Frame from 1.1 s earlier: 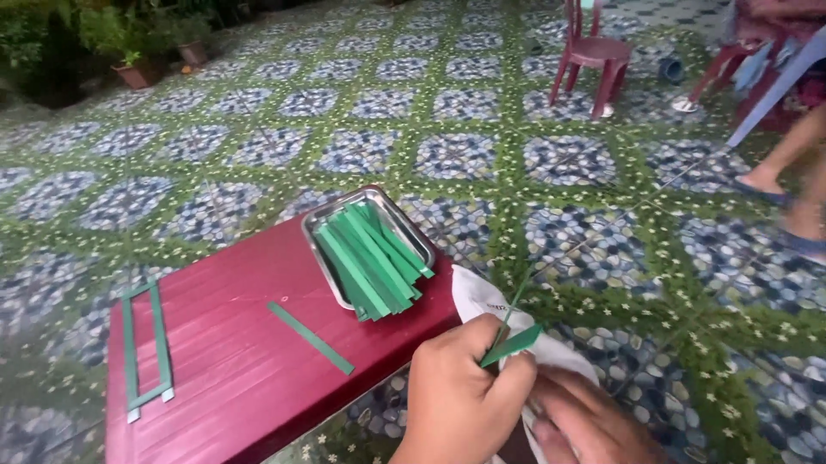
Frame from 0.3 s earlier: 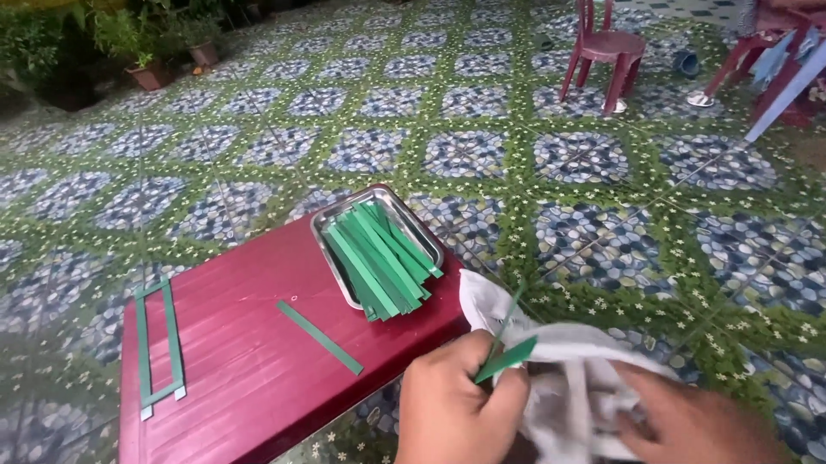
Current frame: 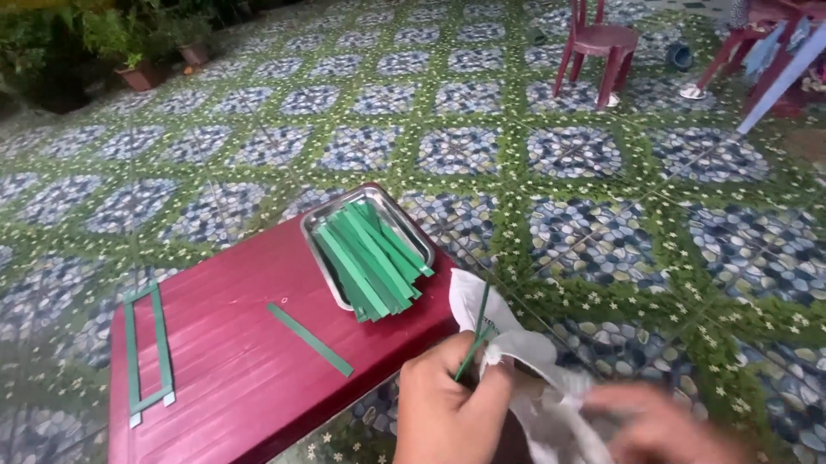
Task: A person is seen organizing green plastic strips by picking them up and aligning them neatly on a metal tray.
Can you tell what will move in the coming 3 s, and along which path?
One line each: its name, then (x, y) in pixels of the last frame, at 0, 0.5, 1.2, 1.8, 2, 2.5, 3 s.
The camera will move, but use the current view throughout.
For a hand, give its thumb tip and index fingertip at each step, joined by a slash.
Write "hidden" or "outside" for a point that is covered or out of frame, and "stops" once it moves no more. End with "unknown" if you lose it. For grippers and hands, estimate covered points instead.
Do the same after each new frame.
small bunch of green strips: (474, 345) (477, 357) (519, 393) (394, 367) stops
white cloth bag: (533, 374) (520, 350) (530, 359) (462, 377) (454, 372) (448, 371) (446, 371)
small white packet: hidden hidden hidden (483, 277) (405, 236) (396, 239) (360, 246)
left hand: (500, 371)/(501, 391) (497, 370)/(470, 403) (523, 402)/(516, 428) (426, 374)/(422, 397) (425, 378)/(417, 396) (426, 379)/(417, 395) (428, 368)/(425, 390)
right hand: (604, 440)/(577, 415) (517, 379)/(515, 384) (542, 421)/(541, 419) (493, 285)/(486, 250) (407, 242)/(411, 227) (394, 231)/(392, 216) (454, 384)/(455, 405)

